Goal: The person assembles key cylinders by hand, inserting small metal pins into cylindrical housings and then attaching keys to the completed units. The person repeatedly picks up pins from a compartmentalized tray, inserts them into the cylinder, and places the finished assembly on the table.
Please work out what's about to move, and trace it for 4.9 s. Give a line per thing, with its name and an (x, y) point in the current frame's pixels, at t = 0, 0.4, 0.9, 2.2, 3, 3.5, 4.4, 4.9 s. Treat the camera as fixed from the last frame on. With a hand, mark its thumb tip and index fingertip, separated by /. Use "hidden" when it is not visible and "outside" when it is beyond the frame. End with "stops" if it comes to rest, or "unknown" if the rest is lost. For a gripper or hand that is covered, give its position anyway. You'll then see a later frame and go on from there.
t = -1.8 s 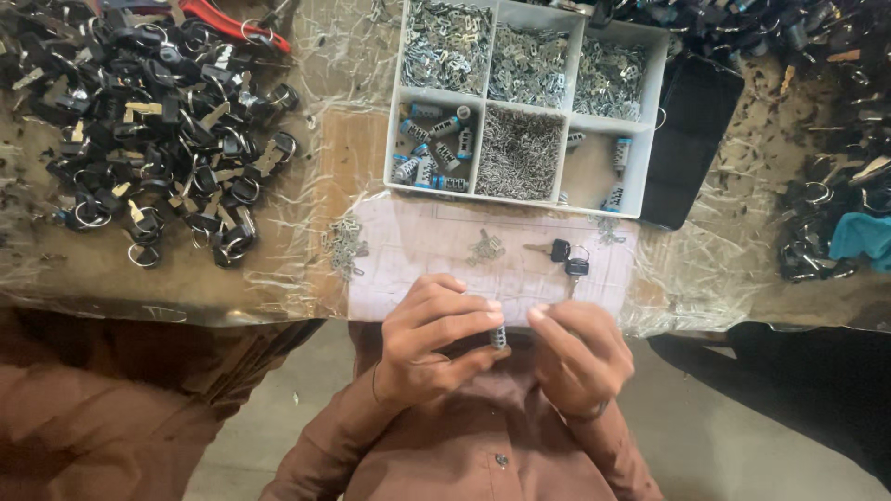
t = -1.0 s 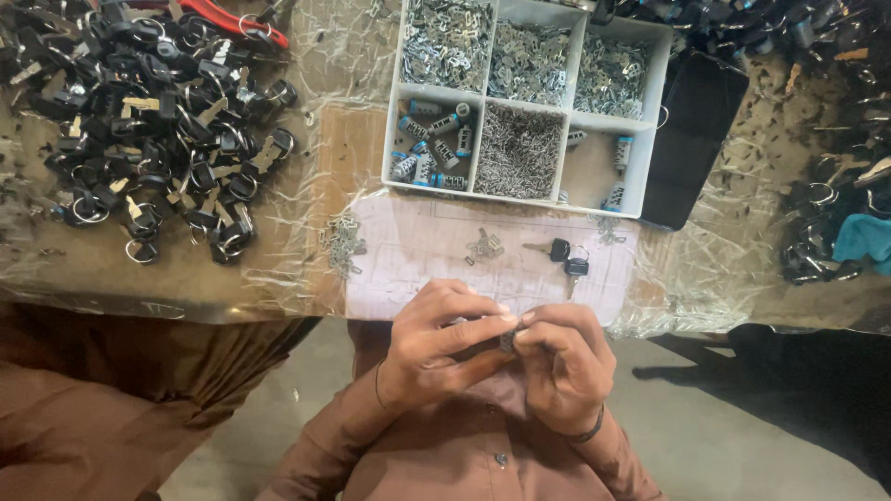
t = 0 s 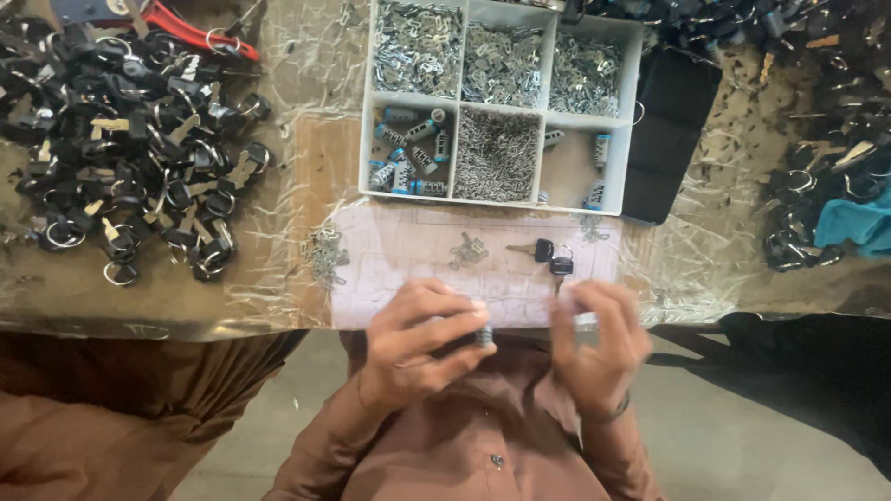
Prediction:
small silver lock cylinder with blue end: (484, 334) (477, 319) (493, 325) (509, 342) (491, 329) (494, 329) (502, 336) (514, 343)
left hand: (489, 347)/(482, 316) (484, 337)/(472, 301) (498, 342)/(491, 306) (504, 357)/(512, 322) (497, 345)/(491, 311) (499, 342)/(494, 307) (504, 351)/(501, 317) (514, 358)/(517, 323)
right hand: (549, 303)/(568, 292) (546, 306)/(604, 251) (544, 353)/(550, 347) (535, 340)/(551, 358) (566, 278)/(603, 240) (554, 323)/(565, 310) (542, 327)/(572, 292) (563, 344)/(564, 336)

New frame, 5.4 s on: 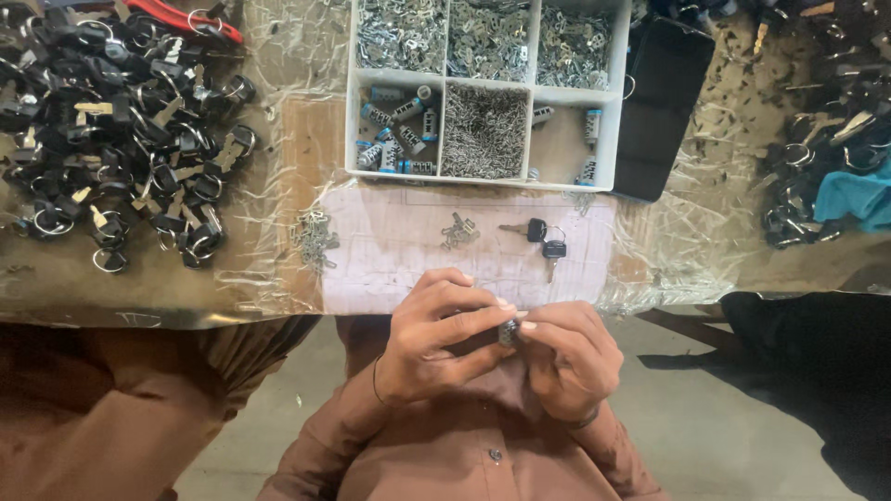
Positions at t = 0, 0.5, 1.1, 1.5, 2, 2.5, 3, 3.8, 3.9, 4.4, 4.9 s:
small silver lock cylinder with blue end: (508, 331) (508, 329) (508, 336) (481, 318) (495, 327) (490, 327) (357, 308) (457, 330) (461, 328) (463, 330) (481, 333)
left hand: (509, 344)/(508, 308) (508, 343)/(508, 308) (509, 347)/(507, 313) (486, 333)/(478, 300) (498, 342)/(495, 309) (496, 341)/(487, 309) (381, 316)/(346, 296) (465, 340)/(449, 308) (468, 342)/(453, 308) (473, 345)/(455, 305) (483, 342)/(472, 311)
right hand: (527, 321)/(533, 321) (526, 329)/(520, 320) (526, 323)/(523, 304) (565, 318)/(576, 312) (562, 327)/(564, 327) (564, 296)/(573, 278) (448, 290)/(459, 265) (502, 339)/(505, 333) (506, 332)/(510, 329) (478, 324)/(491, 325) (500, 324)/(505, 304)

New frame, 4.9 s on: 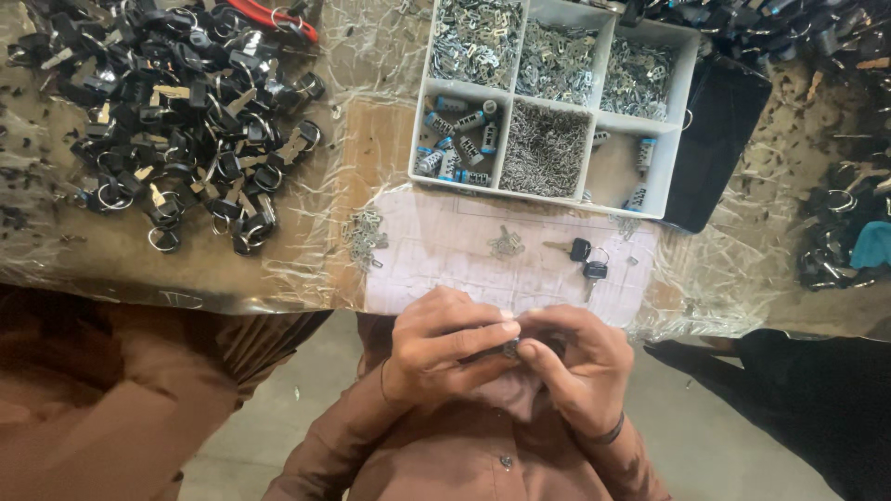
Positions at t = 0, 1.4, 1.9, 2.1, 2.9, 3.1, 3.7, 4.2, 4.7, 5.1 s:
small silver lock cylinder with blue end: (511, 347) (518, 343) (516, 350) (515, 351) (523, 356) (520, 357) (529, 365) (529, 370) (524, 361) (514, 351)
left hand: (514, 356)/(511, 325) (520, 356)/(518, 322) (521, 364)/(520, 333) (517, 362)/(517, 332) (524, 366)/(527, 336) (523, 366)/(524, 338) (529, 375)/(532, 344) (524, 378)/(533, 346) (520, 368)/(533, 344) (517, 364)/(519, 333)
right hand: (528, 340)/(535, 321) (574, 330)/(580, 324) (601, 319)/(616, 318) (614, 326)/(632, 325) (534, 335)/(544, 334) (531, 328)/(545, 322) (562, 386)/(567, 379) (537, 374)/(547, 368) (532, 377)/(543, 358) (594, 300)/(615, 279)

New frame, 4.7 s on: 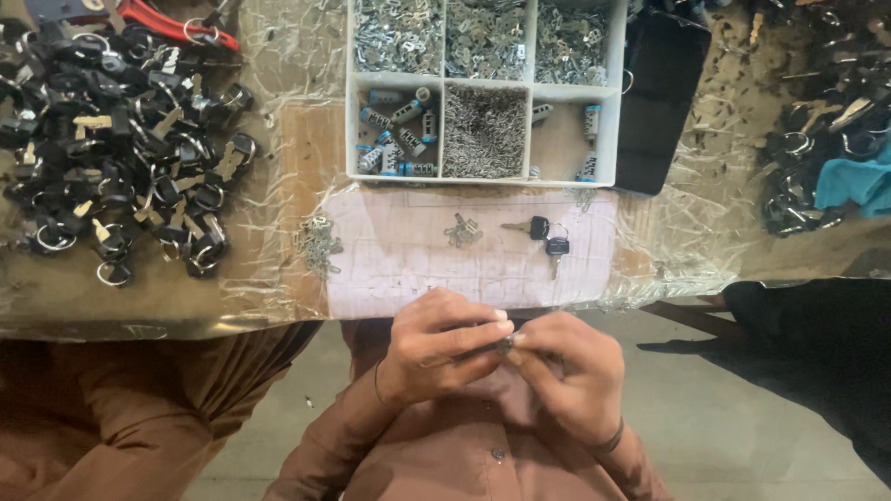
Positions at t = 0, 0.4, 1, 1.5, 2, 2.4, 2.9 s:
small silver lock cylinder with blue end: (504, 344) (490, 336) (498, 329) (500, 328) (508, 326) stops
left hand: (501, 352)/(507, 326) (496, 348)/(491, 317) (499, 345)/(496, 309) (499, 343)/(499, 308) (510, 341)/(512, 305) stops
right hand: (516, 359)/(524, 339) (569, 273)/(587, 250) (543, 303)/(596, 228) (543, 319)/(596, 234) (563, 308)/(568, 293) (555, 336)/(557, 327) (523, 336)/(526, 322)

